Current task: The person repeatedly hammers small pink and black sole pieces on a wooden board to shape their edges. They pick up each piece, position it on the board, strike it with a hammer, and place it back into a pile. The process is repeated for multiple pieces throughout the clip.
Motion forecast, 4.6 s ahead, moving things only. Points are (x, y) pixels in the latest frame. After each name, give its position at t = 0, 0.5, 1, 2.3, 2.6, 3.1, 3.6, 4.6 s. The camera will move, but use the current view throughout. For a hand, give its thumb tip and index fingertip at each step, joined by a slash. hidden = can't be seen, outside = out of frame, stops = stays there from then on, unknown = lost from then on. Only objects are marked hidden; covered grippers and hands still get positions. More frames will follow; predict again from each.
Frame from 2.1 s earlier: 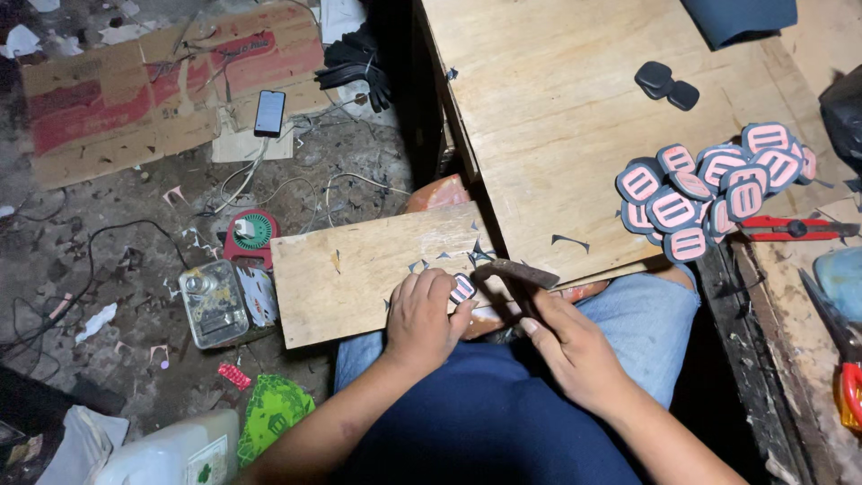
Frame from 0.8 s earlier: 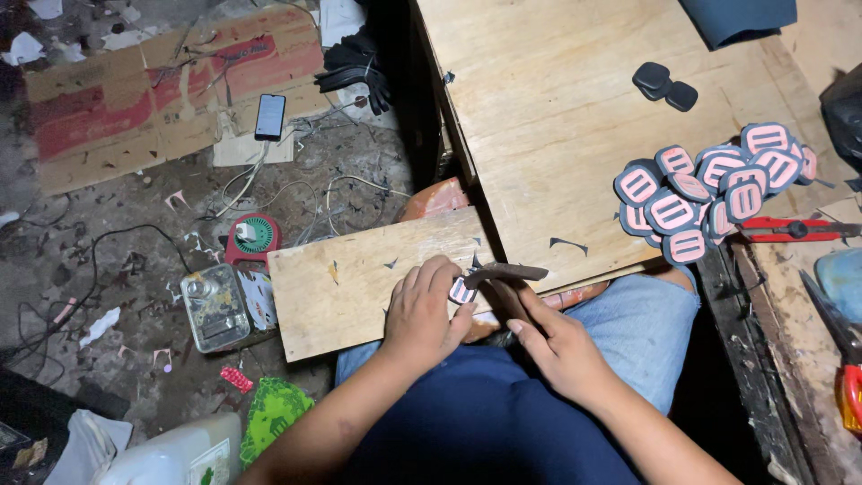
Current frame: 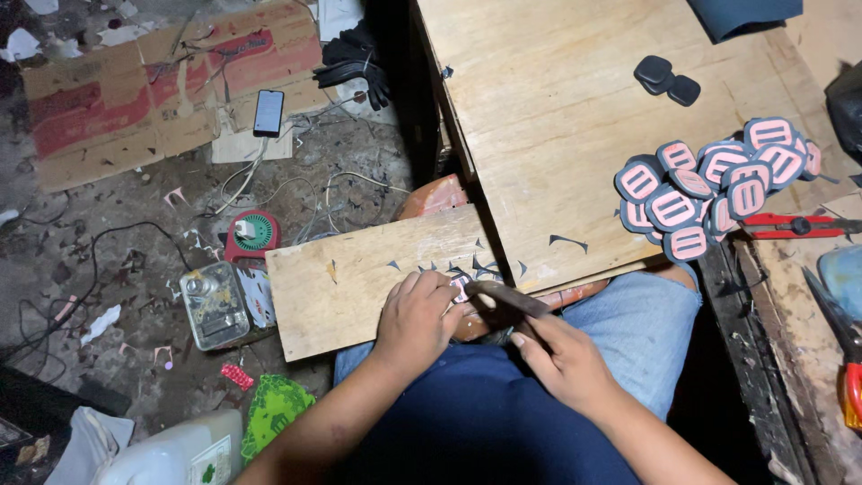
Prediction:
wooden-handled hammer: (515, 310) (551, 233) (552, 219) (558, 227) (570, 248) stops
small pink and black sole piece: (458, 288) (459, 257) (513, 246) (491, 188) (468, 175) (457, 188) (461, 184) (461, 174)
pile of pink and black sole pieces: (714, 186) (714, 186) (714, 186) (714, 186) (714, 186) (714, 186) (718, 184) (733, 122)
left hand: (465, 312)/(458, 294) (445, 253)/(455, 257) (500, 243)/(507, 229) (483, 171)/(491, 172) (465, 173)/(464, 166) (454, 185)/(455, 184) (457, 181)/(459, 181) (453, 173)/(458, 169)
right hand: (517, 341)/(517, 320) (560, 270)/(571, 222) (560, 252)/(564, 217) (567, 273)/(583, 225) (605, 304)/(619, 254) (639, 287)/(674, 273) (689, 218)/(788, 164) (612, 306)/(630, 253)

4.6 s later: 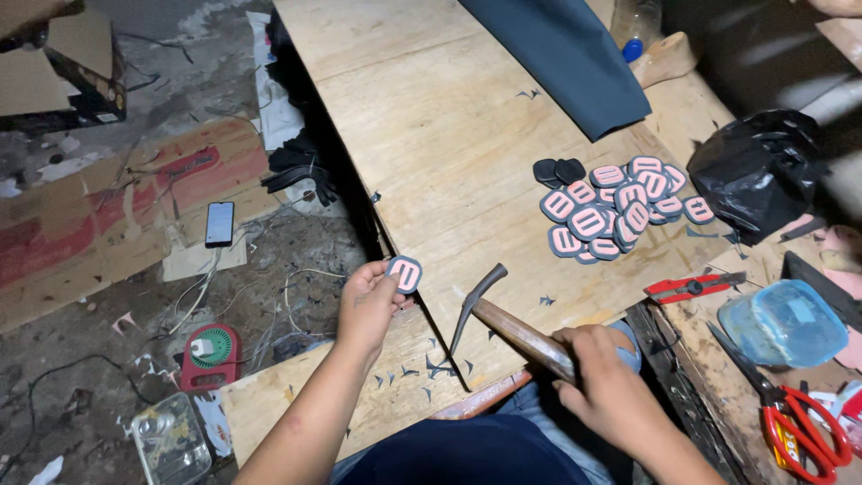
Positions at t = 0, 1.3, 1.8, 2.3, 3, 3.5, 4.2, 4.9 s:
wooden-handled hammer: (515, 333) (391, 200) (399, 195) (400, 203) (388, 194) (393, 198) stops
small pink and black sole piece: (403, 273) (405, 249) stops
left hand: (396, 274)/(400, 269) (398, 236)/(389, 232) (397, 240)/(394, 233) stops
right hand: (554, 382)/(558, 330) (420, 236)/(430, 220) (419, 242)/(429, 223) (428, 245)/(439, 227) (417, 236)/(424, 216) (418, 241)/(429, 223) (417, 240)/(427, 222) (426, 242)/(434, 224)

